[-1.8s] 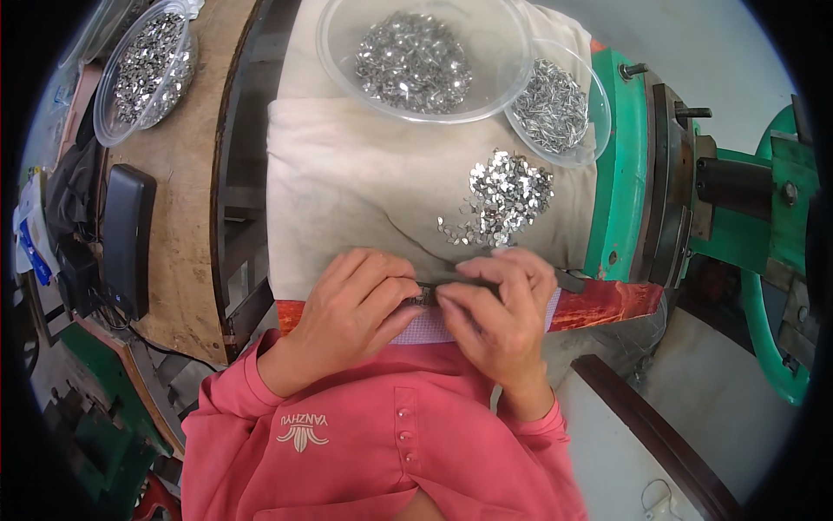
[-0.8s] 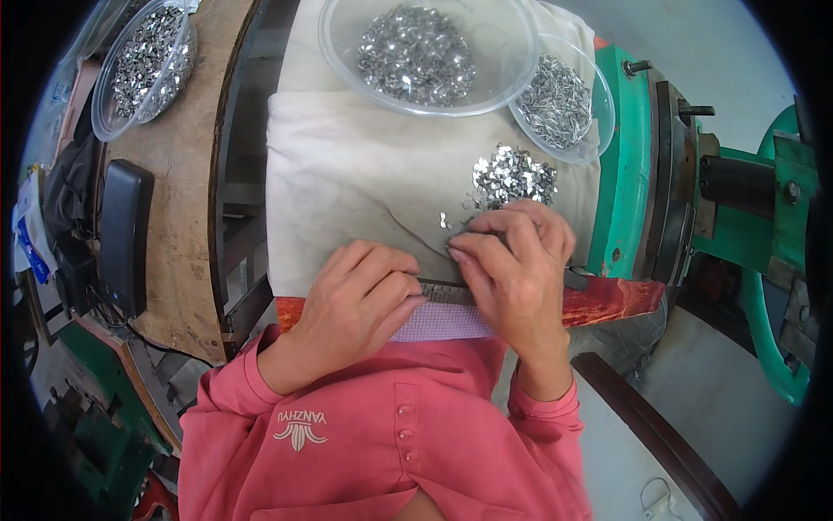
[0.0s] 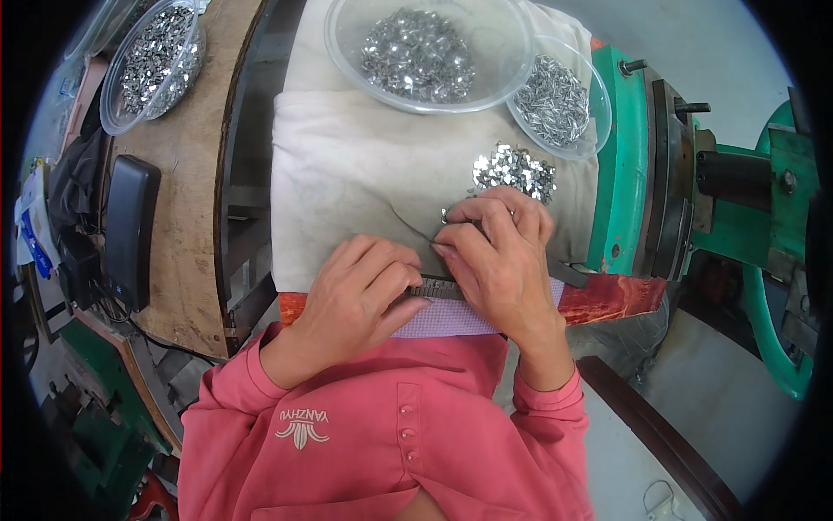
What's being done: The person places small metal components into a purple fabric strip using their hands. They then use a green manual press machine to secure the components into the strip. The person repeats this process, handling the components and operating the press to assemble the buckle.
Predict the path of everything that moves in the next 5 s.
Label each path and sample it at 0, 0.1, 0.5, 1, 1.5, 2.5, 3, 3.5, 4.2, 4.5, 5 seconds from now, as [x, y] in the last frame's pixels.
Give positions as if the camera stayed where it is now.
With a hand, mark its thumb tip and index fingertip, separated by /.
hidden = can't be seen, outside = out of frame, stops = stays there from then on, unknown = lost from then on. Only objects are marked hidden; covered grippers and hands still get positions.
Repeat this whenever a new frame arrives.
left hand: [415, 303]/[409, 281] [419, 303]/[413, 280] [428, 299]/[427, 284] [420, 306]/[416, 287] [418, 298]/[419, 282] [401, 267]/[402, 256] [429, 296]/[426, 285] [414, 305]/[417, 279] [406, 299]/[403, 287] [409, 298]/[403, 281] [399, 253]/[402, 240]
right hand: [449, 249]/[449, 240] [453, 256]/[457, 246] [468, 286]/[473, 276] [458, 248]/[462, 241] [453, 252]/[452, 244] [453, 233]/[460, 225] [466, 300]/[471, 294] [450, 224]/[453, 214] [469, 285]/[476, 276] [456, 231]/[460, 217] [452, 229]/[459, 222]

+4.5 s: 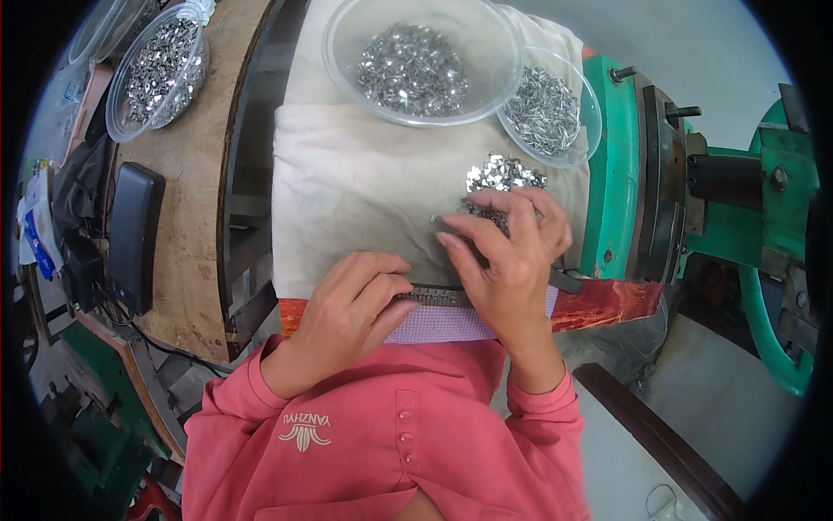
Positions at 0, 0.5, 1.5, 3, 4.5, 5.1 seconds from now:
dark slotted metal jig bar: [431, 296] [430, 296] [430, 296] [458, 297] stops
left hand: [406, 305]/[400, 288] [396, 261]/[399, 249] [399, 267]/[396, 261] [440, 311]/[436, 306] [440, 310]/[444, 294] [426, 313]/[439, 294]
right hand: [451, 239]/[455, 226] [447, 238]/[454, 230] [460, 251]/[465, 244] [464, 251]/[467, 246] [471, 252]/[478, 245] [472, 272]/[478, 269]

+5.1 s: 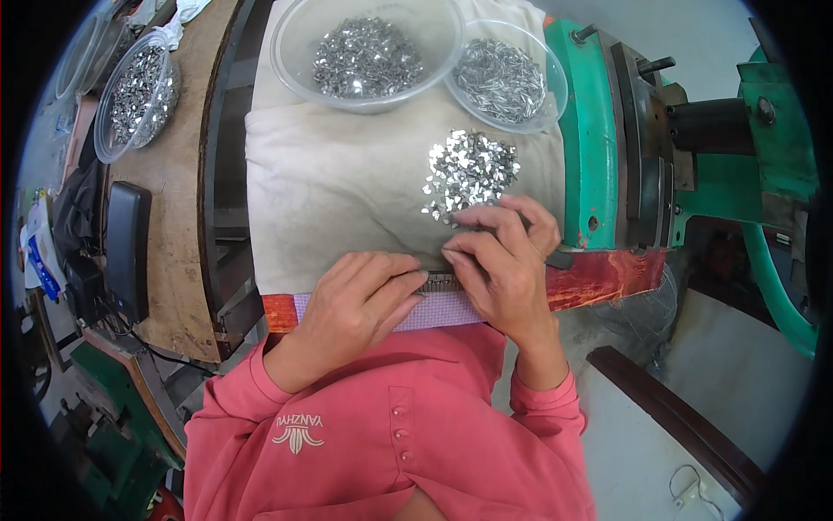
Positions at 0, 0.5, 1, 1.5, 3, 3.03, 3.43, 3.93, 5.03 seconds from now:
dark slotted metal jig bar: [433, 281] [431, 280] [439, 281] [454, 280] [420, 281] [419, 281] [410, 281] [411, 282] [415, 275]
left hand: [409, 300]/[417, 279] [413, 293]/[413, 282] [436, 299]/[432, 277] [442, 290]/[441, 278] [403, 305]/[393, 277] [397, 305]/[387, 279] [376, 301]/[371, 282] [370, 302]/[368, 273] [360, 294]/[373, 268]
right hand: [453, 254]/[457, 250] [473, 255]/[477, 245] [458, 237]/[462, 232] [475, 288]/[478, 282] [468, 298]/[457, 287] [466, 298]/[455, 286] [453, 296]/[438, 287] [452, 297]/[455, 271] [459, 290]/[462, 263]

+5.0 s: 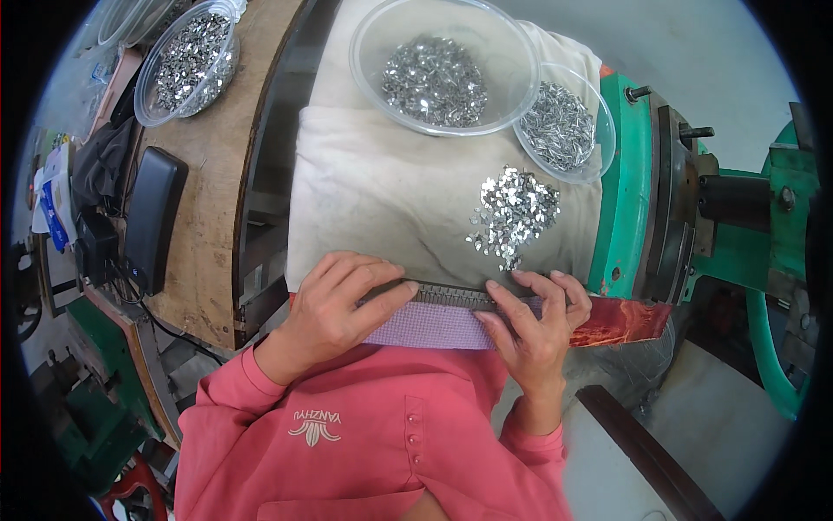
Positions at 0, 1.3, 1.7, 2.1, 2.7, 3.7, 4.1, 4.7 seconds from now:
left hand: [388, 306]/[407, 284] [385, 299]/[392, 282] [384, 299]/[388, 283] [382, 297]/[388, 281] [381, 299]/[387, 276] [388, 292]/[386, 260] [394, 330]/[397, 304] [519, 239]/[544, 219]
right hand: [481, 315]/[490, 291] [479, 312]/[492, 294] [480, 314]/[496, 295] [478, 314]/[494, 295] [498, 308]/[516, 285] [531, 110]/[531, 100] [527, 107]/[526, 97] [566, 113]/[563, 112]

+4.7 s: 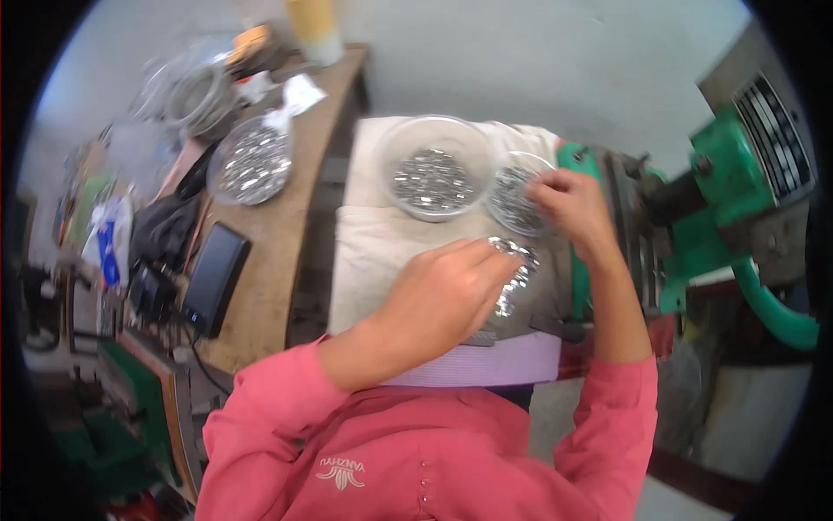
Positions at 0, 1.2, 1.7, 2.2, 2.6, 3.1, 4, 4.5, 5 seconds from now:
dark slotted metal jig bar: [471, 339] [471, 339] [471, 339] [471, 339] [454, 338] [454, 339] [453, 339] [459, 336] [462, 334]
left hand: [504, 281]/[518, 262] [541, 176]/[535, 169] [521, 195]/[529, 180] [415, 351]/[421, 319] [420, 352]/[423, 329] [422, 355]/[420, 334] [421, 353]/[418, 336] [427, 355]/[425, 336] [428, 355]/[425, 337]
right hand: [534, 189]/[533, 189] [554, 172]/[542, 175] [549, 173]/[543, 179] [458, 296]/[460, 292] [454, 309]/[455, 302] [462, 312]/[464, 303] [433, 333]/[439, 327] [440, 338]/[443, 327] [439, 338]/[446, 328]

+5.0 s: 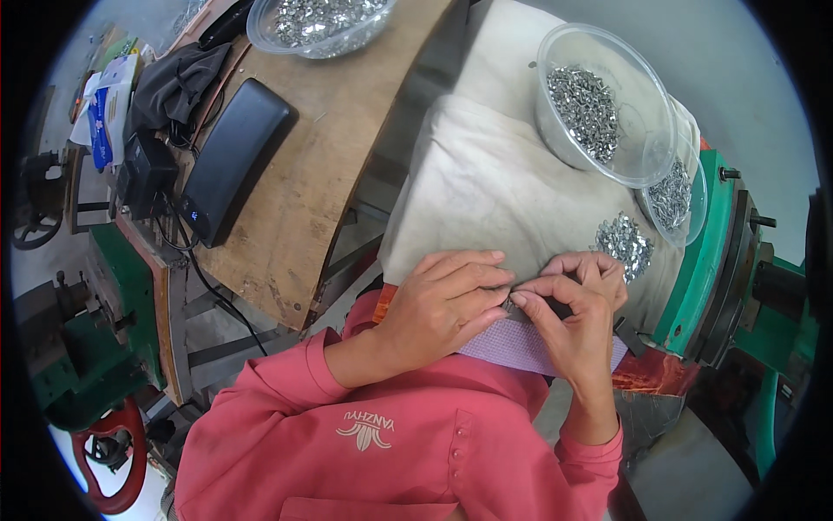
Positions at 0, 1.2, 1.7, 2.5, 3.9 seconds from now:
left hand: [494, 317]/[501, 298] [488, 312]/[494, 295] [488, 311]/[494, 294] [479, 309]/[491, 292] [476, 305]/[486, 288]
right hand: [516, 302]/[526, 292] [528, 308]/[538, 298] [539, 315]/[552, 303] [552, 319]/[562, 308] [574, 327]/[582, 315]

